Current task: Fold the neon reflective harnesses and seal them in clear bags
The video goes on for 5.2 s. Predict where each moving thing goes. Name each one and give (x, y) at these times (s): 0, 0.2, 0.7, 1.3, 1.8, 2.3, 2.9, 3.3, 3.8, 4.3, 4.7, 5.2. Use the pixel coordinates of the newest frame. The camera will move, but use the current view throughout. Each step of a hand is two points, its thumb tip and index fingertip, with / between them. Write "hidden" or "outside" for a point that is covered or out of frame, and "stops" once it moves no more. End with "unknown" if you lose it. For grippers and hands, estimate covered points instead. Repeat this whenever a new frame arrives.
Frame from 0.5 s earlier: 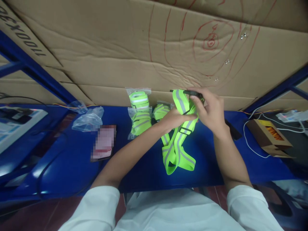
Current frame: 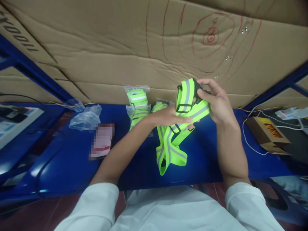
neon reflective harness: (181, 121) (181, 120) (180, 122) (179, 118) (177, 119) (179, 119) (177, 123) (183, 119) (176, 125) (174, 124) (180, 116) (175, 119)
left hand: (196, 123)/(195, 123) (191, 121)/(195, 106) (187, 102)/(190, 92) (189, 90)/(183, 88) (187, 98)/(182, 88) (191, 97)/(185, 88) (186, 106)/(182, 96) (198, 112)/(197, 108) (190, 118)/(189, 115) (184, 115)/(181, 109) (192, 121)/(188, 120) (193, 116)/(187, 119)
right hand: (197, 89)/(194, 82) (198, 95)/(195, 81) (196, 97)/(184, 87) (191, 94)/(185, 92) (188, 93)/(183, 91) (187, 96)/(182, 95) (185, 101)/(190, 74) (197, 86)/(191, 95) (186, 96)/(181, 95) (174, 107)/(169, 93) (190, 91)/(186, 99) (182, 107)/(174, 93)

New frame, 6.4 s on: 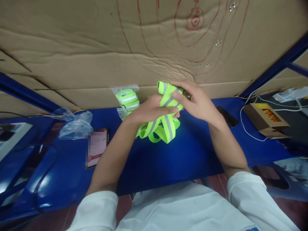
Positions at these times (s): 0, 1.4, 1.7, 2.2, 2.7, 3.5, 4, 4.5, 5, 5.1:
neon reflective harness: (165, 110) (182, 105) (183, 106) (200, 89) (203, 89) (182, 105) (179, 113) (168, 110) (176, 107) (176, 109)
left hand: (181, 111)/(177, 114) (194, 121)/(192, 111) (193, 120)/(190, 109) (186, 109)/(185, 86) (190, 121)/(190, 108) (194, 125)/(191, 107) (182, 120)/(182, 113) (178, 115)/(176, 101) (188, 111)/(186, 101) (190, 114)/(188, 102)
right hand: (169, 96)/(167, 88) (173, 86)/(175, 80) (174, 86)/(176, 82) (206, 61)/(205, 65) (209, 59)/(208, 66) (177, 89)/(180, 79) (179, 87)/(178, 89) (167, 115)/(161, 83) (170, 97)/(171, 78) (169, 98)/(170, 79)

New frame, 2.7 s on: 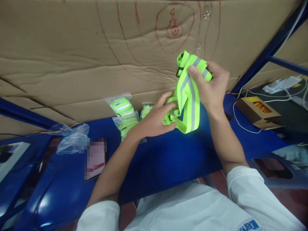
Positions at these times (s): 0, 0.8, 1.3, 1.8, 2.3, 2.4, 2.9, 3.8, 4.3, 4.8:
neon reflective harness: (189, 91) (171, 108) (170, 116) (159, 114) (167, 111) (167, 112) (163, 106) (166, 102) (159, 105) (163, 96)
left hand: (181, 123)/(179, 110) (185, 126)/(181, 109) (174, 122)/(174, 115) (169, 118)/(167, 104) (178, 114)/(177, 104) (180, 116)/(179, 105) (176, 119)/(173, 116) (179, 118)/(178, 113) (174, 122)/(173, 120) (177, 113)/(171, 114)
right hand: (188, 65)/(191, 70) (162, 95)/(165, 85) (164, 93)/(167, 93) (157, 119)/(149, 90) (159, 102)/(158, 84) (159, 103)/(157, 85) (164, 92)/(168, 96) (171, 80)/(169, 78) (159, 108)/(157, 100) (157, 100)/(163, 97)

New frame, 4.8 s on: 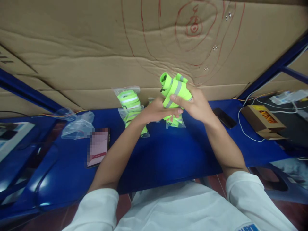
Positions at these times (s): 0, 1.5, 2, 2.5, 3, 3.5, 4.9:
neon reflective harness: (175, 93) (175, 86) (98, 61) (60, 131) (156, 135) stops
clear zip bag: (78, 126) (78, 126) (109, 120) (136, 115) (161, 110) (161, 114) (157, 116)
left hand: (187, 112)/(179, 112) (182, 96)/(174, 86) (101, 57)/(104, 51) (58, 129)/(63, 121) (161, 132)/(150, 117) (162, 133)/(152, 123) (163, 133)/(150, 126)
right hand: (170, 96)/(174, 95) (181, 93)/(175, 84) (145, 87)/(136, 87) unknown

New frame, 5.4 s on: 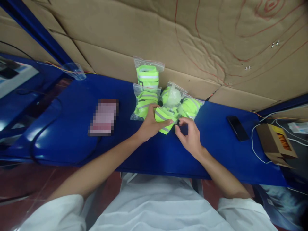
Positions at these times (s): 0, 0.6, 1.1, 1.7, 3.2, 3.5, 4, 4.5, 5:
neon reflective harness: (165, 120) (169, 122) (171, 124) (170, 120) (173, 121) (174, 127) (172, 127) (170, 125) (172, 121)
clear zip bag: (173, 103) (181, 104) (186, 106) (183, 104) (177, 103) (178, 101) (175, 105) (170, 105) (174, 111)
left hand: (174, 121)/(161, 109) (171, 129)/(166, 117) (174, 127)/(172, 121) (166, 125)/(168, 117) (172, 120)/(169, 108) (168, 112)/(178, 113) (164, 112)/(183, 122) (165, 113)/(180, 122) (169, 114)/(179, 119)
right hand: (177, 127)/(177, 122) (176, 130)/(172, 127) (179, 130)/(176, 128) (172, 133)/(167, 131) (169, 134)/(176, 117) (178, 135)/(176, 128) (164, 147)/(164, 136) (163, 148)/(162, 135) (173, 134)/(170, 125)

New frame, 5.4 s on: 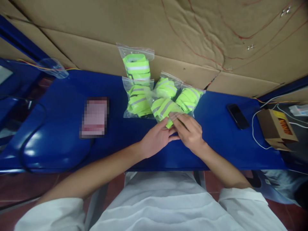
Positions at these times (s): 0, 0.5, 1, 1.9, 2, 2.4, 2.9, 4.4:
neon reflective harness: (167, 112) (166, 114) (168, 114) (166, 142) (165, 143) (164, 142) (165, 143) (167, 151)
clear zip bag: (164, 108) (166, 114) (173, 116) (166, 137) (165, 138) (164, 138) (165, 138) (167, 147)
left hand: (170, 117)/(180, 117) (171, 116)/(181, 122) (177, 144)/(176, 139) (162, 121)/(158, 119) (162, 122)/(158, 118) (162, 118)/(159, 118) (165, 118)/(161, 119) (172, 129)/(169, 129)
right hand: (174, 127)/(168, 116) (174, 129)/(168, 127) (177, 133)/(172, 124) (181, 124)/(181, 115) (182, 119)/(181, 120) (179, 121)/(180, 123) (177, 120)/(179, 123) (172, 130)/(173, 130)

